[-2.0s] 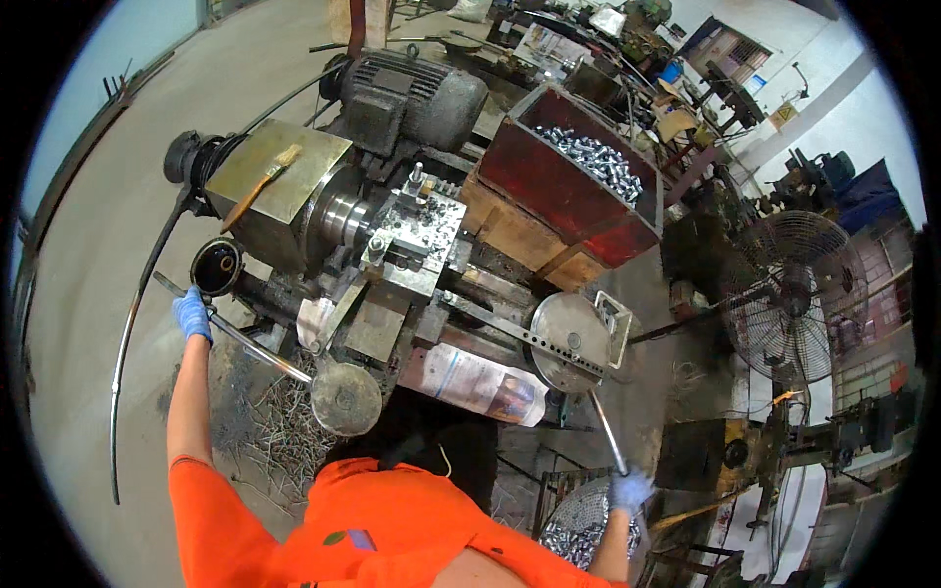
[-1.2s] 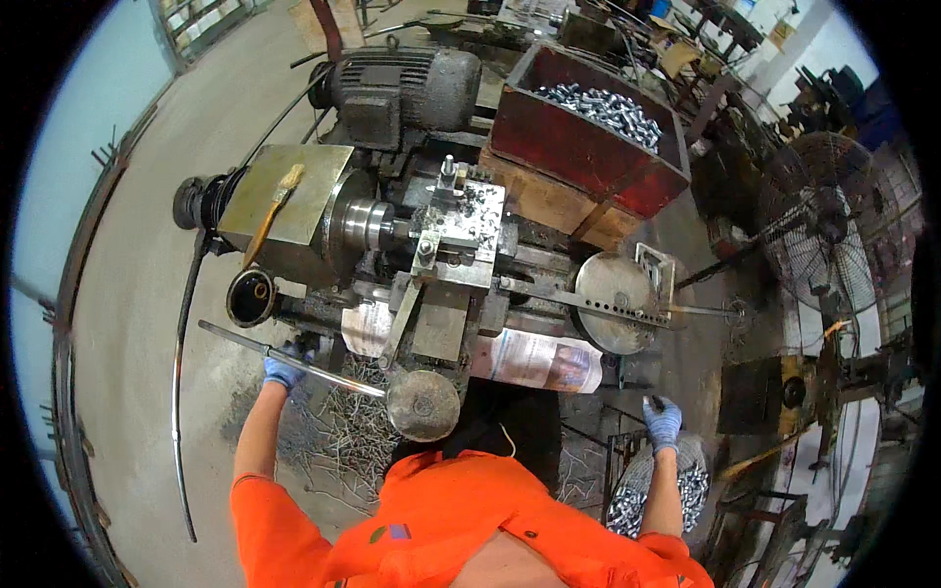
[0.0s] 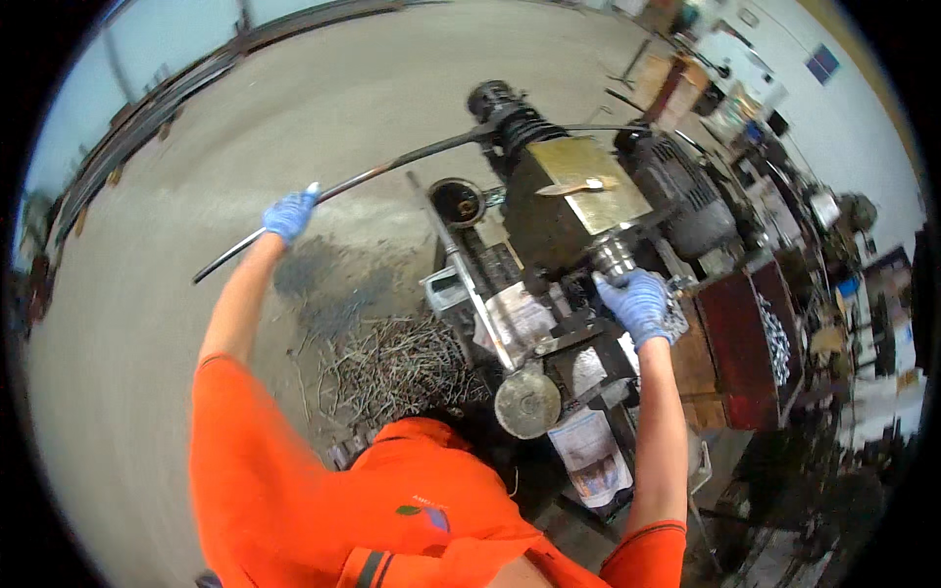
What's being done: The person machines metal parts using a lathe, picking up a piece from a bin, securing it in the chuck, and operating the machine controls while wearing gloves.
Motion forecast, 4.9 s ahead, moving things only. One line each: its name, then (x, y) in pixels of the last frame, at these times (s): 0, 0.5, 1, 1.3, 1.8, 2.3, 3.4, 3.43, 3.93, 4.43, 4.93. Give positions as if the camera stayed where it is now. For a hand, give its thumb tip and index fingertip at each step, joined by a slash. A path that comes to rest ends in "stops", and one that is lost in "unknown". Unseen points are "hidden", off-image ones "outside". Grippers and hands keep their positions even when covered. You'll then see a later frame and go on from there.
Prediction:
long curved steel lever: (346, 185) (367, 230) (388, 216) stops
wooden-handled brush: (576, 187) (576, 187) (576, 187) (592, 210) (582, 306) (598, 179) (600, 196) stops
small shiny metal sleeve: (660, 302) (722, 325) (781, 351) hidden hidden hidden hidden hidden hidden hidden hidden
small shiny metal sleeve: hidden hidden hidden hidden hidden hidden hidden hidden hidden outside (630, 462)
left hand: (327, 182)/(316, 187) (365, 234)/(344, 251) (531, 182)/(525, 145) (581, 233)/(590, 207) (579, 312)/(585, 304) (564, 186)/(565, 167) (512, 162)/(496, 161) (510, 161)/(494, 161) (464, 158)/(461, 149) (494, 173)/(490, 164) (659, 459)/(636, 482)
right hand: (602, 280)/(621, 287) (605, 280)/(627, 295) (771, 337)/(793, 331) (683, 455)/(702, 449) (653, 512)/(664, 510) (638, 583)/outside outside outside outside outside (633, 506)/(655, 489)

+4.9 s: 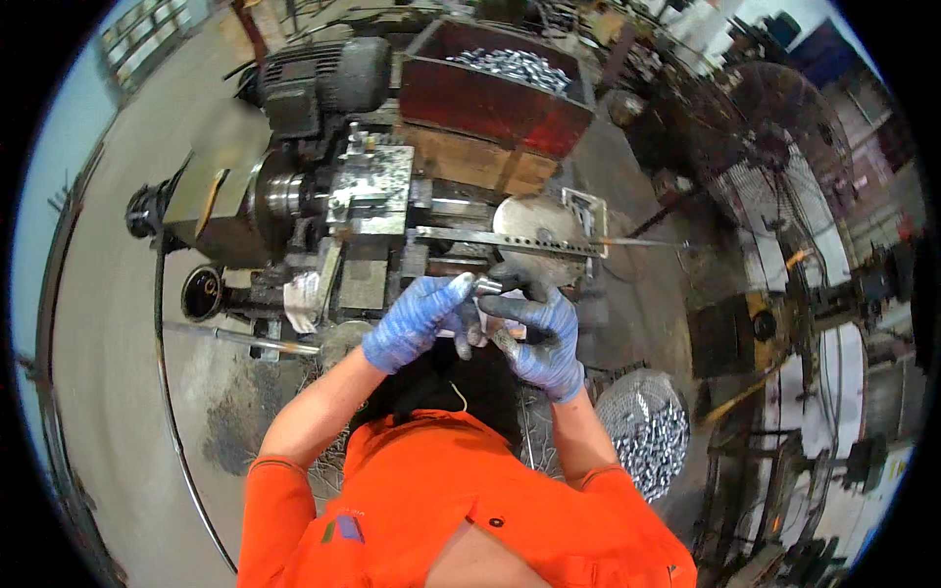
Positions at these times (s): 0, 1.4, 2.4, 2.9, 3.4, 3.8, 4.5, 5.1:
long curved steel lever: (159, 375) (159, 375) (162, 372) (129, 365) (140, 371) stops
long steel lever with large disc: (641, 243) (641, 243) (641, 243) (641, 243) (641, 243) (637, 245) (646, 335) (638, 352)
small shiny metal sleeve: (488, 287) (370, 243) hidden hidden (326, 199) (326, 199) hidden hidden
left hand: (460, 277)/(485, 307) (326, 251)/(330, 266) (185, 416)/(179, 422) (127, 402)/(126, 399) (271, 350)/(265, 348) (229, 350)/(225, 349) (197, 311)/(204, 319) (196, 314)/(201, 319)
right hand: (495, 333)/(489, 302) (322, 299)/(320, 276) (298, 225)/(315, 199) (298, 227)/(329, 207) (466, 213)/(478, 204) (623, 257)/(635, 235) (678, 392)/(689, 397) (667, 419)/(673, 420)

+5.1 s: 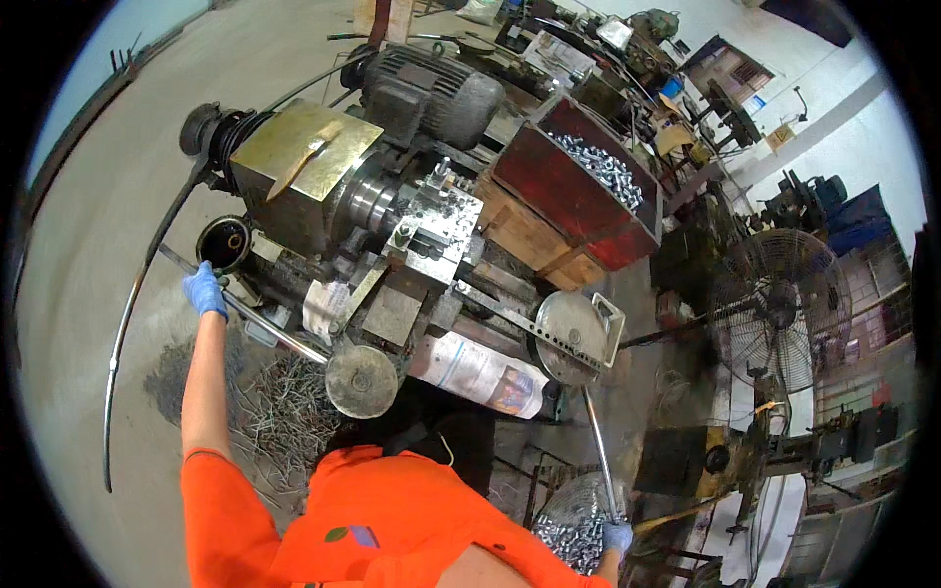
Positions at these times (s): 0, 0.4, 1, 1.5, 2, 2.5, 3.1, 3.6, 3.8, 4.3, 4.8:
long steel lever with large disc: (601, 456) (593, 455) (588, 457) (587, 456) (587, 460) (588, 461) (585, 463) (584, 462) (587, 461) (631, 388) (646, 362)
left hand: (206, 259)/(209, 266) (215, 263)/(220, 268) (213, 266)/(217, 266) (212, 265)/(217, 266) (214, 266)/(217, 266) (213, 265)/(216, 265) (212, 265)/(217, 265) (212, 264)/(216, 264) (211, 263)/(215, 265) (216, 268)/(220, 273) (246, 314)/(239, 318)
right hand: (608, 521)/(614, 523) (603, 519)/(611, 526) (603, 526)/(606, 532) (597, 528)/(604, 534) (595, 528)/(605, 534) (595, 529)/(601, 537) (586, 529)/(596, 539) (586, 530)/(596, 537) (583, 493)/(596, 498) (637, 400)/(653, 397) (587, 413)/(599, 413)

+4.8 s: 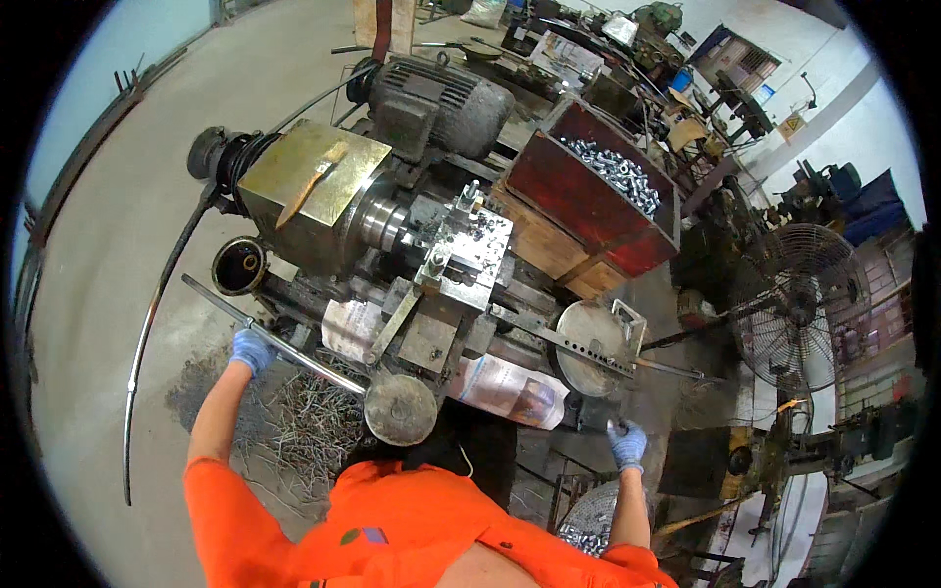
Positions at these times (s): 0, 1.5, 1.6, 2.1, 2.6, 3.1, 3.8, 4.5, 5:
long curved steel lever: (144, 326) (180, 327) (181, 322) (166, 355) stops
wooden-handled brush: (312, 182) (312, 182) (312, 182) (312, 182) (409, 250) (329, 174) (321, 177) stops
small shiny metal sleeve: hidden hidden hidden hidden hidden hidden hidden (596, 473) (488, 371)
left hand: (268, 333)/(260, 337) (188, 363)/(172, 363) (190, 347)/(169, 336) (311, 211)/(295, 176) (400, 270)/(398, 258) (312, 201)/(306, 187) (243, 205)/(238, 206) (262, 259)/(267, 237) (510, 380)/(518, 402)
right hand: (612, 422)/(624, 422) (381, 253)/(408, 240) (397, 245)/(426, 240) (631, 263)/(647, 248) (601, 394)/(609, 390) (638, 423)/(642, 425) (595, 518)/(597, 523) (611, 480)/(609, 482) (503, 429)/(512, 412)

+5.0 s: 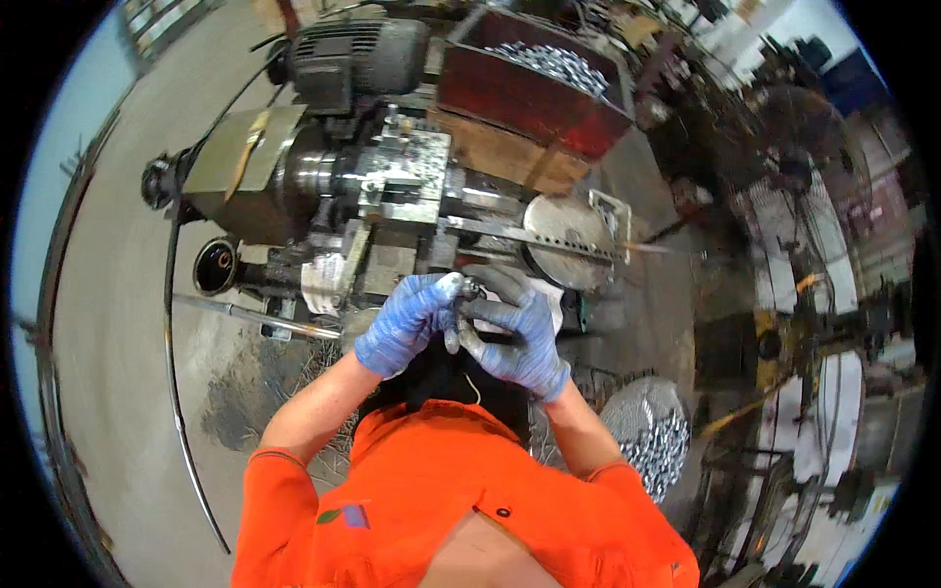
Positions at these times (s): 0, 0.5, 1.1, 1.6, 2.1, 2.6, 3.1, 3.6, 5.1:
long curved steel lever: (169, 360) (169, 360) (156, 343) (166, 385) (128, 367) (134, 401) (136, 366) stops
long steel lever with large disc: (654, 248) (654, 248) (654, 248) hidden hidden hidden hidden (656, 247) (649, 354)
small shiny metal sleeve: (469, 288) (450, 259) hidden hidden hidden hidden hidden (369, 188) hidden
left hand: (453, 276)/(475, 300) (407, 254)/(404, 274) (169, 316)/(167, 308) (187, 399)/(184, 406) (137, 382)/(136, 383) (150, 386)/(150, 384) (238, 333)/(229, 332) (261, 324)/(257, 326) (206, 283)/(214, 290)
right hand: (464, 332)/(466, 310) (400, 310)/(399, 284) (340, 201)/(370, 181) (338, 191)/(360, 171) (362, 173)/(380, 163) (354, 174)/(372, 160) (460, 181)/(468, 169) (640, 263)/(651, 254) (671, 427)/(678, 430)

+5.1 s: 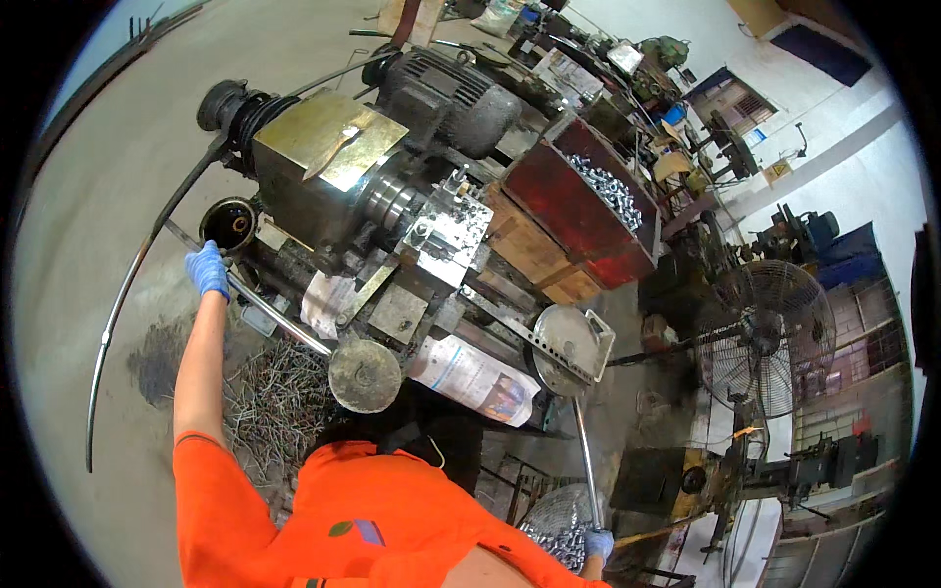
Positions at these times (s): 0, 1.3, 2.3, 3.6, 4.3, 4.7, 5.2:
short steel lever with round hub: (253, 298) (252, 300) (252, 300) (244, 297) (232, 294) (242, 303) (242, 311)
long steel lever with large disc: (587, 463) (582, 464) (580, 468) (573, 472) (570, 463) (617, 396) (639, 374)
left hand: (211, 236)/(215, 247) (216, 244)/(222, 249) (215, 244)/(219, 245) (213, 243)/(217, 247) (207, 241)/(213, 246) (216, 250)/(219, 256) (236, 302)/(232, 295)
right hand: (590, 531)/(595, 535) (582, 530)/(593, 537) (579, 534)/(588, 543) (572, 538)/(589, 540) (564, 480)/(587, 481) (618, 402)/(631, 406) (604, 385)/(611, 384)

